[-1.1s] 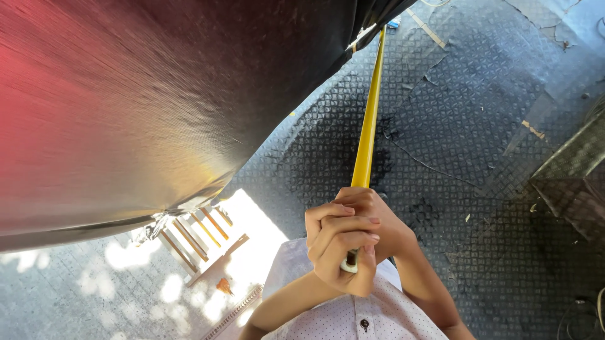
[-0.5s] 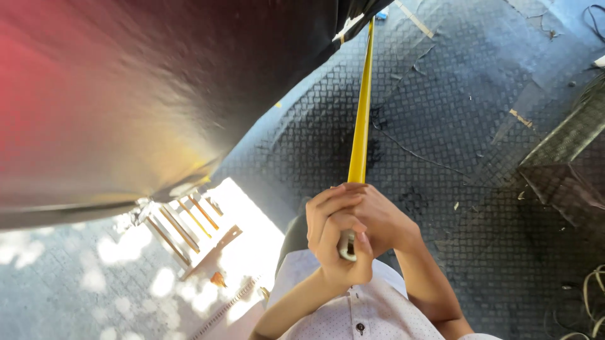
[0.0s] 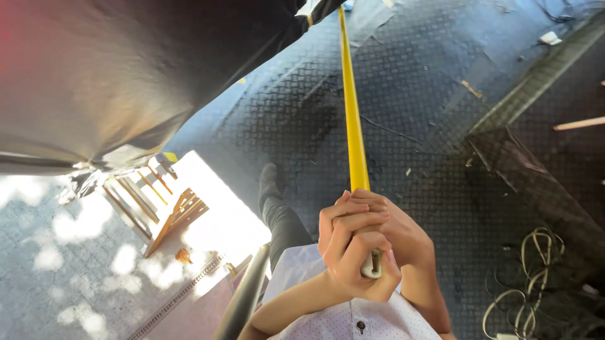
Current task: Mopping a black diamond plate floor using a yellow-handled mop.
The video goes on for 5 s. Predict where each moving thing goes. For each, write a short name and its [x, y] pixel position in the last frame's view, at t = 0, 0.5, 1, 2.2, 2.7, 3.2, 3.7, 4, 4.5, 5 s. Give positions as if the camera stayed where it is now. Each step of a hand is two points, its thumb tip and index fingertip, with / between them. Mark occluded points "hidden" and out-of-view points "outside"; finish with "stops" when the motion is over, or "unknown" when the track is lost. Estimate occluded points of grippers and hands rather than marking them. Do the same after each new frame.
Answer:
yellow-handled mop: [354, 137] [408, 164] [410, 165] [390, 173] [392, 168] [396, 167] [399, 165] [400, 166] [413, 173] [414, 165]
left hand: [386, 250]/[382, 243] [453, 291]/[454, 282] [462, 291]/[457, 284] [422, 296]/[422, 283] [428, 293]/[428, 284] [427, 291]/[429, 283] [436, 292]/[438, 284] [439, 290]/[439, 280] [437, 288]/[442, 283] [443, 286]/[446, 277]
right hand: [348, 243]/[343, 229] [386, 256]/[390, 247] [379, 240]/[384, 230] [372, 280]/[368, 259] [375, 274]/[364, 246] [379, 276]/[372, 257] [380, 264]/[373, 248] [381, 272]/[373, 249] unknown

